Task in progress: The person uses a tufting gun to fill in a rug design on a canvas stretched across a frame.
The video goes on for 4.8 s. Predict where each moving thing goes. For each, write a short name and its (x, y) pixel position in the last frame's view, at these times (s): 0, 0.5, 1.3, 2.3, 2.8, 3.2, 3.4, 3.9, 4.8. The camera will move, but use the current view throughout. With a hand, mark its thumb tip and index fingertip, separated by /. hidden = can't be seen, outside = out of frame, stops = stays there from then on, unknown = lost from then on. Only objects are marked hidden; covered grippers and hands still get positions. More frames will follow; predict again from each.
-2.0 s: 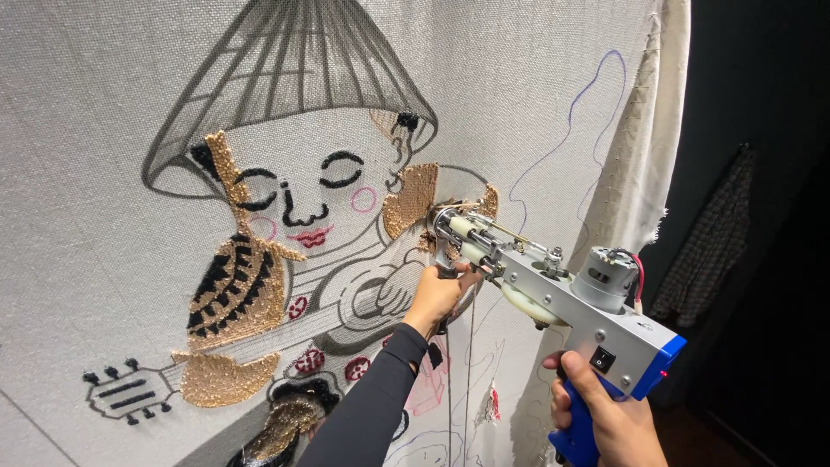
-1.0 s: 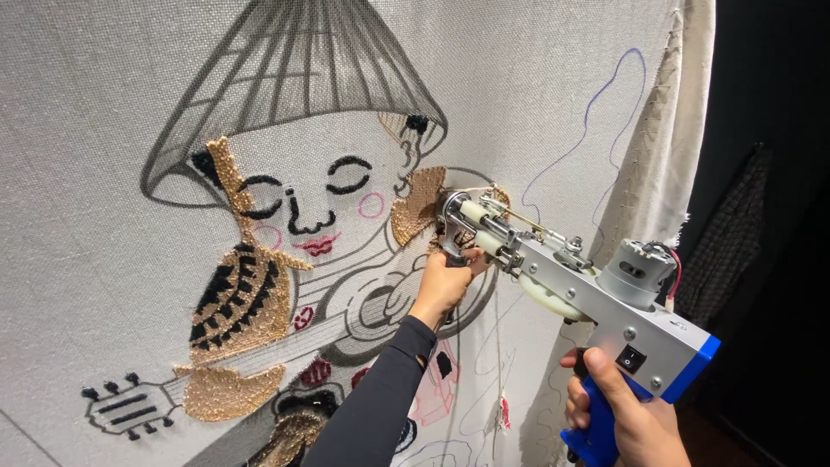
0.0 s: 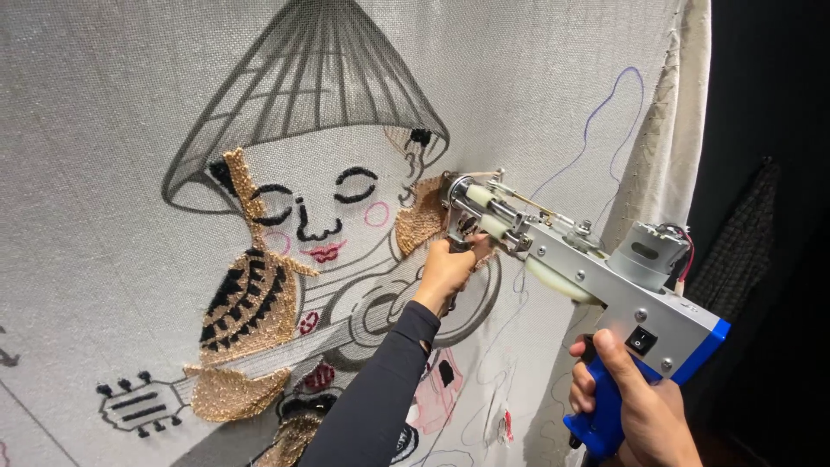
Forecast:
silver and blue tufting gun: (598, 283) (615, 292) (652, 337) (642, 345) (624, 341) (620, 336) (601, 329) (566, 317) (584, 302)
left hand: (480, 245)/(483, 252) (495, 261)/(494, 251) (509, 290)/(512, 287) (474, 277)/(476, 274) (511, 313)/(503, 305) (511, 311)/(503, 306) (507, 306)/(500, 304) (487, 294)/(479, 293) (493, 273)/(488, 267)
right hand: (598, 333)/(579, 355) (623, 346)/(585, 354) (684, 399)/(635, 387) (675, 410)/(637, 389) (646, 400)/(612, 396) (641, 394)/(604, 396) (617, 384)/(589, 388) (561, 368)/(552, 378) (580, 350)/(569, 370)

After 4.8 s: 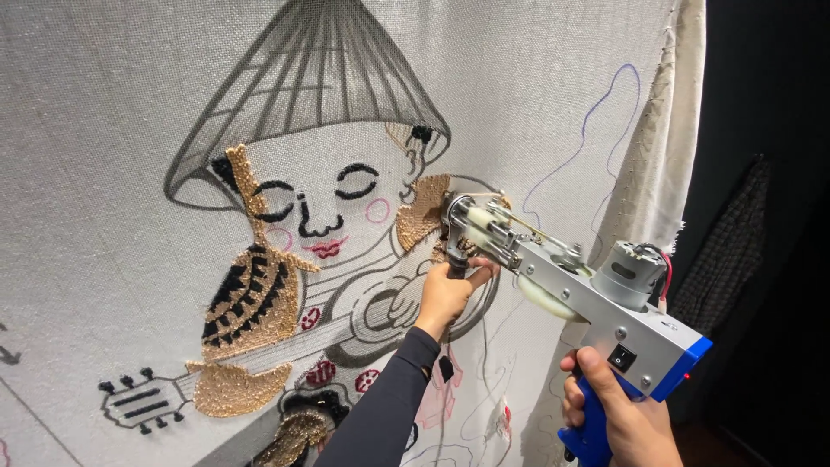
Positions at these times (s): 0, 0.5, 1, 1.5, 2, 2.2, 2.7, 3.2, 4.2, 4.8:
silver and blue tufting gun: (582, 301) (591, 295) (596, 288) (635, 315) (656, 333) (661, 338) (657, 342) (653, 339) (636, 341) (636, 344)
left hand: (492, 272)/(486, 266) (495, 264)/(485, 261) (494, 258)/(484, 254) (509, 282)/(513, 276) (521, 300)/(521, 297) (479, 261)/(481, 259) (448, 242)/(443, 241) (456, 238)/(445, 238) (460, 261)/(453, 257) (456, 261)/(450, 260)
right hand: (580, 349)/(568, 368) (593, 350)/(577, 368) (595, 344)/(579, 366) (651, 375)/(621, 369) (687, 394)/(633, 383) (696, 402)/(639, 387) (690, 404)/(640, 395) (686, 402)/(635, 395) (662, 401)/(623, 395) (662, 406)/(640, 378)

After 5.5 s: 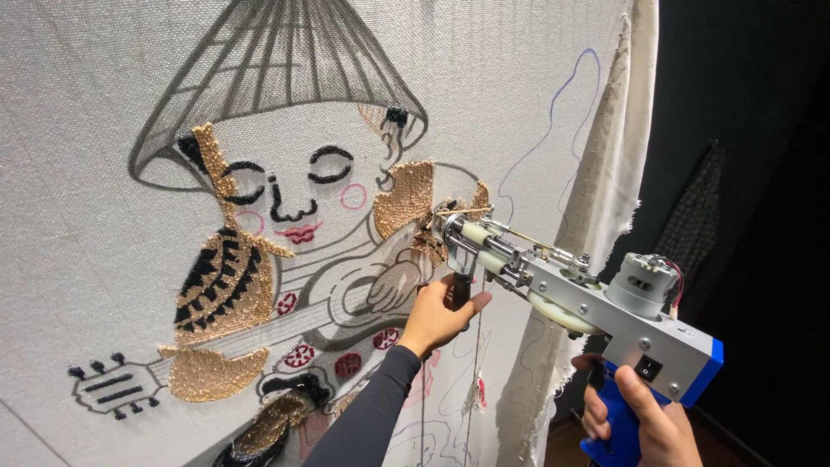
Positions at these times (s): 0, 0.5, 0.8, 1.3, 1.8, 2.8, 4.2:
silver and blue tufting gun: (598, 311) (600, 313) (609, 317) (607, 311) (602, 306) (552, 287) (567, 272)
left hand: (487, 299)/(470, 290) (492, 302)/(477, 290) (493, 298)/(485, 288) (494, 294)/(489, 294) (495, 294)/(489, 294) (471, 266)/(464, 265) (474, 246)/(466, 245)
right hand: (620, 365)/(589, 364) (621, 367)/(597, 364) (629, 369)/(598, 370) (626, 366)/(596, 367) (627, 358)/(604, 346) (551, 328)/(538, 346) (562, 312)/(548, 335)

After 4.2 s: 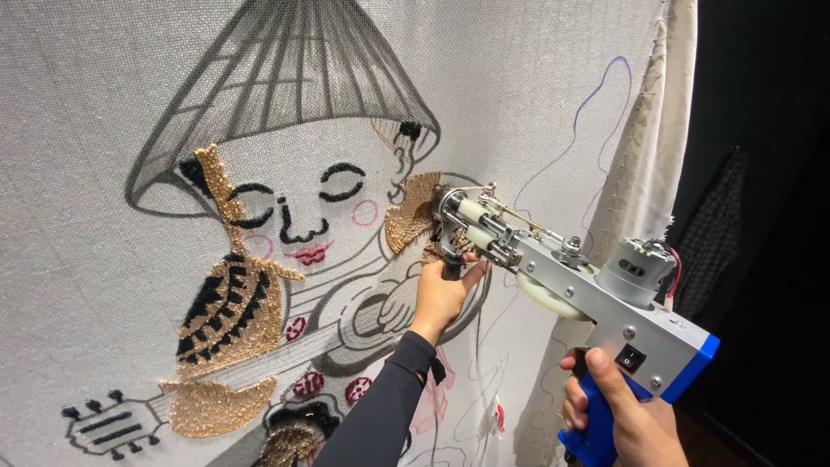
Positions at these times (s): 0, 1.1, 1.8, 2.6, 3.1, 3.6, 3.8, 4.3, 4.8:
silver and blue tufting gun: (589, 297) (601, 285) (662, 333) (438, 359) (94, 408) (304, 400) (360, 380) (524, 352) (612, 366)
beige yarn strand: (506, 400) (506, 400) (506, 400) (450, 453) outside (595, 328) outside (515, 438) (474, 394)
left hand: (485, 267)/(477, 266) (492, 253)/(485, 251) (524, 302)/(521, 301) (306, 402)/(307, 392) outside outside (243, 449)/(241, 443) (390, 375)/(392, 370) (466, 362)/(466, 365)
right hand: (588, 345)/(571, 367) (608, 339)/(583, 361) (696, 404)/(642, 393) outside (728, 333)/(720, 352) (594, 248)/(558, 229) (558, 389)/(524, 376) (612, 438)/(548, 411) (652, 430)/(609, 426)

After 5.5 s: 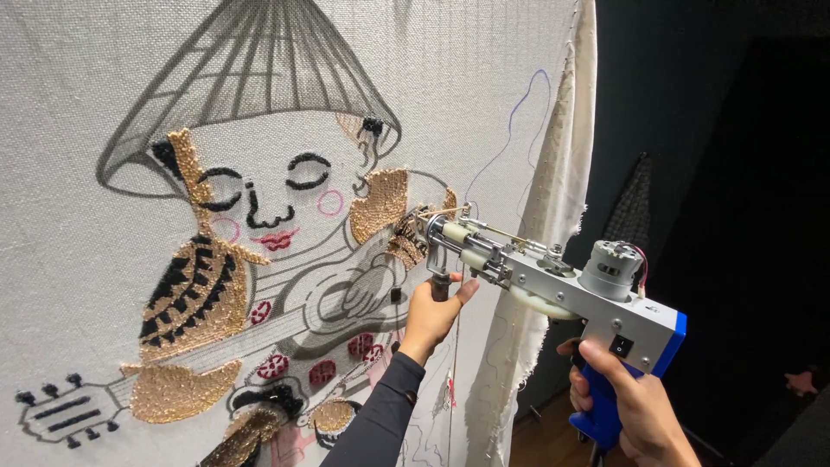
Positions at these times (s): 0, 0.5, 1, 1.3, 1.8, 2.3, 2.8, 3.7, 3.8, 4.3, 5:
silver and blue tufting gun: (575, 298) (568, 291) (546, 282) (520, 279) (517, 276) (521, 269) (524, 263) (529, 244) (533, 246) (584, 283) (610, 310)
left hand: (474, 287)/(460, 286) (470, 280)/(457, 280) (458, 274)/(446, 274) (444, 266)/(434, 270) (440, 259)/(434, 261) (441, 252)/(435, 252) (440, 244)/(436, 245) (438, 225)/(438, 227) (439, 225)/(439, 226) (468, 268)/(473, 262) (435, 245)/(427, 241)
right hand: (584, 345)/(567, 353) (576, 335)/(560, 345) (552, 323)/(539, 335) (517, 319)/(508, 327) (509, 316)/(508, 334) (513, 306)/(505, 324) (519, 302)/(513, 320) (525, 285)/(515, 307) (530, 289)/(515, 307) (592, 334)/(564, 343) (623, 361)/(602, 357)

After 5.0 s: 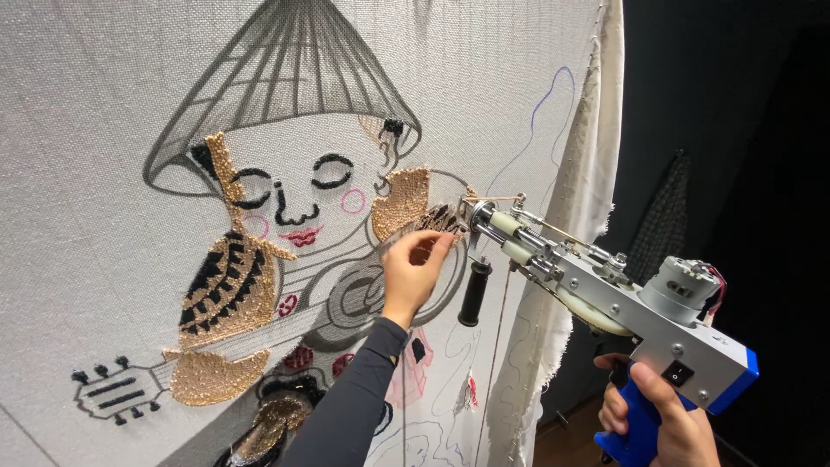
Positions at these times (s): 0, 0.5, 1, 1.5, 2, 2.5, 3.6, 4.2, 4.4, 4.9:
silver and blue tufting gun: (625, 313) (616, 315) (599, 315) (583, 313) (579, 307) (546, 299) (524, 280) (530, 283) (529, 302) (529, 299)
left hand: (451, 242)/(443, 237) (429, 213)/(425, 213) (454, 279)/(447, 278) (483, 299)/(477, 293) (482, 297)/(476, 292) (464, 286)/(460, 287) (418, 268)/(413, 265) (427, 268)/(422, 265) (439, 269)/(435, 267) (443, 265)/(439, 265)
right hand: (636, 364)/(616, 359) (628, 365)/(601, 368) (614, 365)/(601, 353) (595, 358)/(573, 364) (591, 352)/(565, 365) (547, 340)/(536, 345) (513, 325)/(498, 338) (515, 333)/(503, 339) (516, 347)/(511, 346) (518, 347)/(520, 352)

